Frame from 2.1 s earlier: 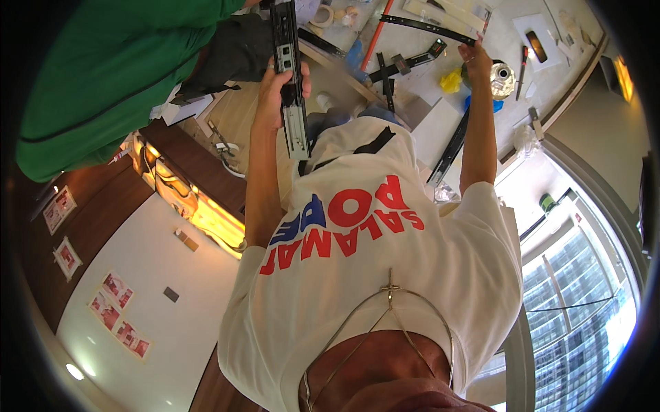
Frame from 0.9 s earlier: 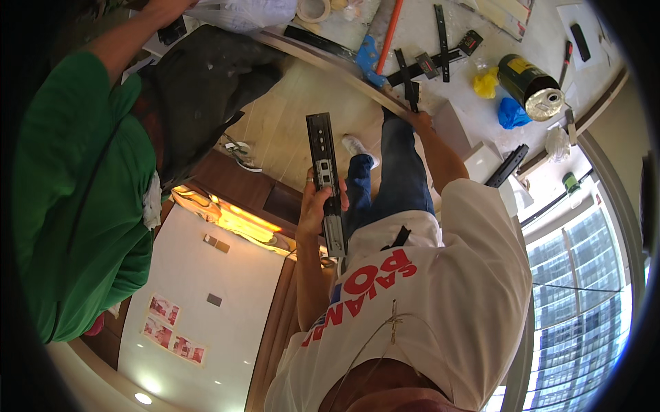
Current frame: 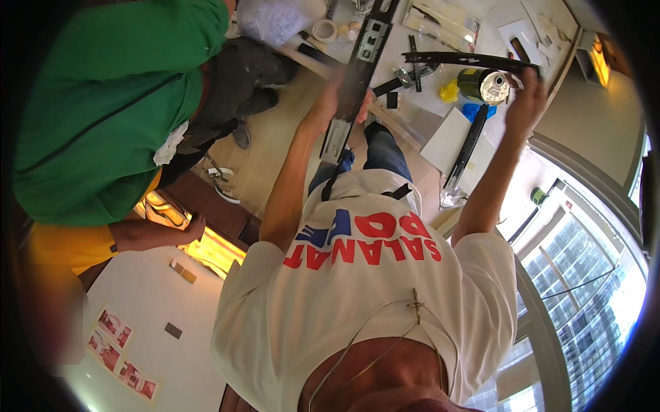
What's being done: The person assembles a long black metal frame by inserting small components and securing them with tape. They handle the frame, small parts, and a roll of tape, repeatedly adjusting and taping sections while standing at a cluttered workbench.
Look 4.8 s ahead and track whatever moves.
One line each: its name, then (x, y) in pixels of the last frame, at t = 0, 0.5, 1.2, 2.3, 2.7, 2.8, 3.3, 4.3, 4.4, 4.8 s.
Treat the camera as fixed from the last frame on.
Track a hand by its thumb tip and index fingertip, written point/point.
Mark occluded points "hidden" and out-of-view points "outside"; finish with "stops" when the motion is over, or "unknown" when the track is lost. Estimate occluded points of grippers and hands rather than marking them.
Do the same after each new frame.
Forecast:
black and silver drawer slide: (360, 74) (390, 84) (411, 68) (405, 46) (403, 43) (405, 41) (410, 35) (407, 43) stops
narrow black slide rail: (469, 60) (508, 64) (440, 30) (419, 35) (415, 34) (418, 30) (424, 25) (425, 32) (424, 33) (418, 37)
left hand: (338, 69)/(364, 89) (381, 58)/(406, 81) (417, 32)/(436, 61) (411, 5)/(427, 27) (410, 2)/(427, 23) (411, 2)/(428, 26) (410, 0)/(432, 30) (411, 9)/(429, 48) (410, 10)/(428, 45) (408, 12)/(425, 45)
right hand: (528, 72)/(522, 66) (604, 89)/(596, 68) outside outside outside outside outside outside outside outside

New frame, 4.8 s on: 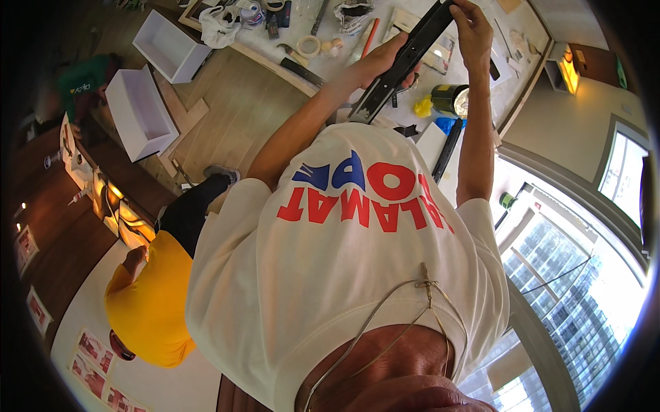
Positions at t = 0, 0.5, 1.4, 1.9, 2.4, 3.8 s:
black and silver drawer slide: (398, 65) (401, 63) (402, 63) (402, 72) (403, 69) (370, 67)
narrow black slide rail: (406, 58) (410, 56) (410, 57) (411, 65) (411, 61) (375, 59)
left hand: (406, 36)/(417, 66) (423, 57)/(422, 54) (423, 65)/(423, 59) (423, 72)/(424, 66) (427, 74)/(424, 65) (388, 52)/(386, 49)
right hand: (454, 9)/(456, 2) (453, 14)/(461, 6) (452, 17)/(452, 12) (451, 30)/(454, 23) (459, 20)/(453, 15) outside

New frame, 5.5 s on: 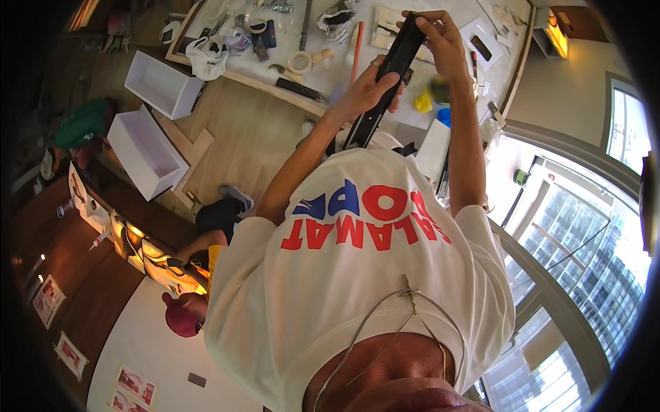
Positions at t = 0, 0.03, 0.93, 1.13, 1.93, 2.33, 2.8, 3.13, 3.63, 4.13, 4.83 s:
black and silver drawer slide: (384, 82) (385, 82) (385, 73) (386, 73) (391, 74) (391, 72) stops
narrow black slide rail: (389, 72) (390, 72) (390, 63) (392, 65) (398, 64) (396, 62) (393, 60) (391, 59) (398, 52) (414, 17) (420, 8)
left hand: (398, 74)/(399, 73) (399, 75)/(400, 75) (400, 69)/(400, 60) (404, 72)/(403, 63) (408, 71)/(410, 61) (401, 60)/(407, 60) (397, 61)/(403, 60) (393, 62)/(398, 58) (383, 49)/(403, 69) stops
right hand: (420, 19)/(417, 16) (421, 22)/(419, 18) (416, 8)/(414, 7) (428, 14)/(425, 9) (434, 14)/(428, 12) (426, 10)/(420, 4) (418, 13)/(417, 4) (417, 12)/(409, 2) (430, 0)/outside outside outside

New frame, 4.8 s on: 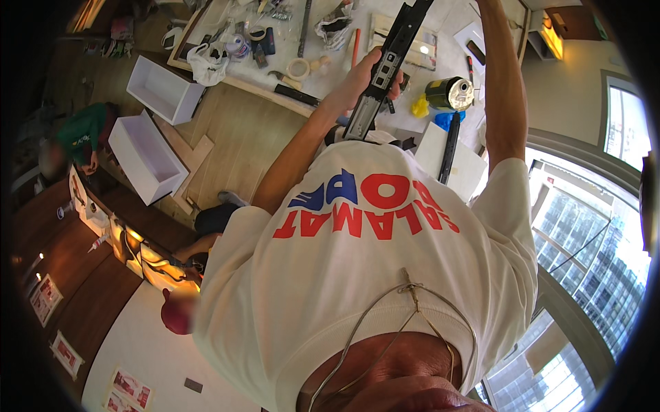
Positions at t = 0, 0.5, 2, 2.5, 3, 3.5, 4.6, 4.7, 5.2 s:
black and silver drawer slide: (383, 72) (382, 69) (380, 75) (379, 74) (376, 72) (369, 72) (355, 57) (350, 54) (353, 58)
narrow black slide rail: (415, 14) (414, 9) (403, 26) (401, 30) (387, 37) (373, 62) (355, 50) stops
left hand: (378, 50)/(398, 74) (376, 47)/(398, 74) (378, 52)/(396, 66) (372, 51)/(398, 63) (367, 48)/(391, 61) (362, 44)/(386, 59) (347, 20)/(361, 33) (341, 15)/(351, 26) outside/(357, 7)
right hand: outside outside outside outside outside (388, 5)/(389, 4) (382, 52)/(375, 43) (364, 72)/(358, 73) (360, 101)/(357, 92)

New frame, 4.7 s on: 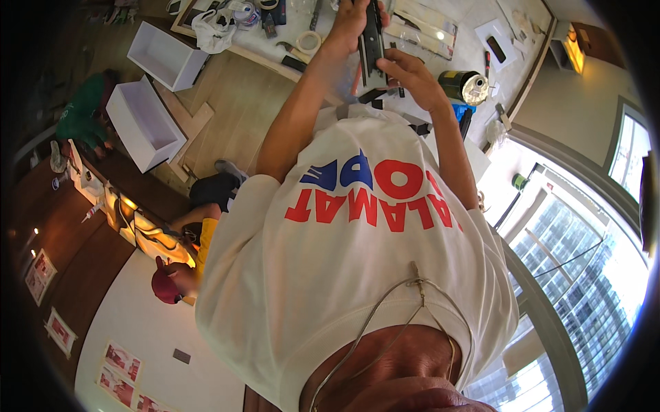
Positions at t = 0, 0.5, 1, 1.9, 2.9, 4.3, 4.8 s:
black and silver drawer slide: (370, 36) (373, 41) (366, 45) (363, 67) (369, 46) (357, 47) (369, 40)
narrow black slide rail: (369, 30) (372, 34) (364, 35) (362, 57) (361, 32) (352, 34) (364, 14)
left hand: outside/(375, 7) outside outside outside outside outside outside
right hand: (384, 58)/(376, 57) (375, 87)/(372, 76) (372, 108)/(367, 98) (375, 113)/(361, 103) (396, 82)/(380, 74) (378, 94)/(365, 86) (378, 65)/(365, 79)

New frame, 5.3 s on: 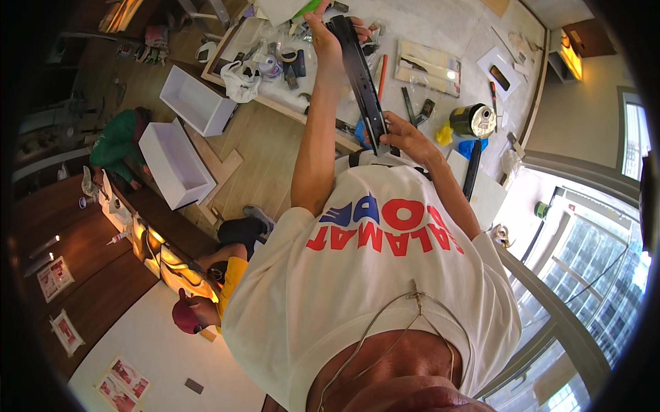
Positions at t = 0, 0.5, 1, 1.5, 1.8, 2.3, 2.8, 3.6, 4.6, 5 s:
black and silver drawer slide: (362, 82) (379, 83) (400, 103) (383, 109) (365, 105) (385, 100) (452, 129) (409, 122) (442, 113) (423, 123)
narrow black slide rail: (359, 73) (376, 77) (397, 97) (382, 104) (364, 100) (383, 96) (452, 124) (411, 115) (448, 108) (426, 115)
black and silver drawer slide: (472, 170) (472, 170) (472, 170) (472, 170) (472, 170) (472, 170) (472, 170) (464, 185) (466, 184) (466, 179)
left hand: (305, 18)/(348, 18) (320, 20)/(348, 12) (371, 48)/(372, 39) (380, 55)/(390, 61) (359, 44)/(370, 56) (373, 43)/(359, 31) (436, 109)/(423, 92) (412, 99)/(418, 113) (443, 102)/(446, 112) (426, 95)/(436, 109)
right hand: (381, 139)/(372, 122) (403, 120)/(383, 113) (422, 137)/(397, 134) (390, 140)/(383, 134) (377, 137)/(373, 131) (398, 130)/(395, 120) (451, 158)/(449, 155) (462, 156)/(471, 144) (480, 158)/(491, 154) (454, 189)/(468, 187)

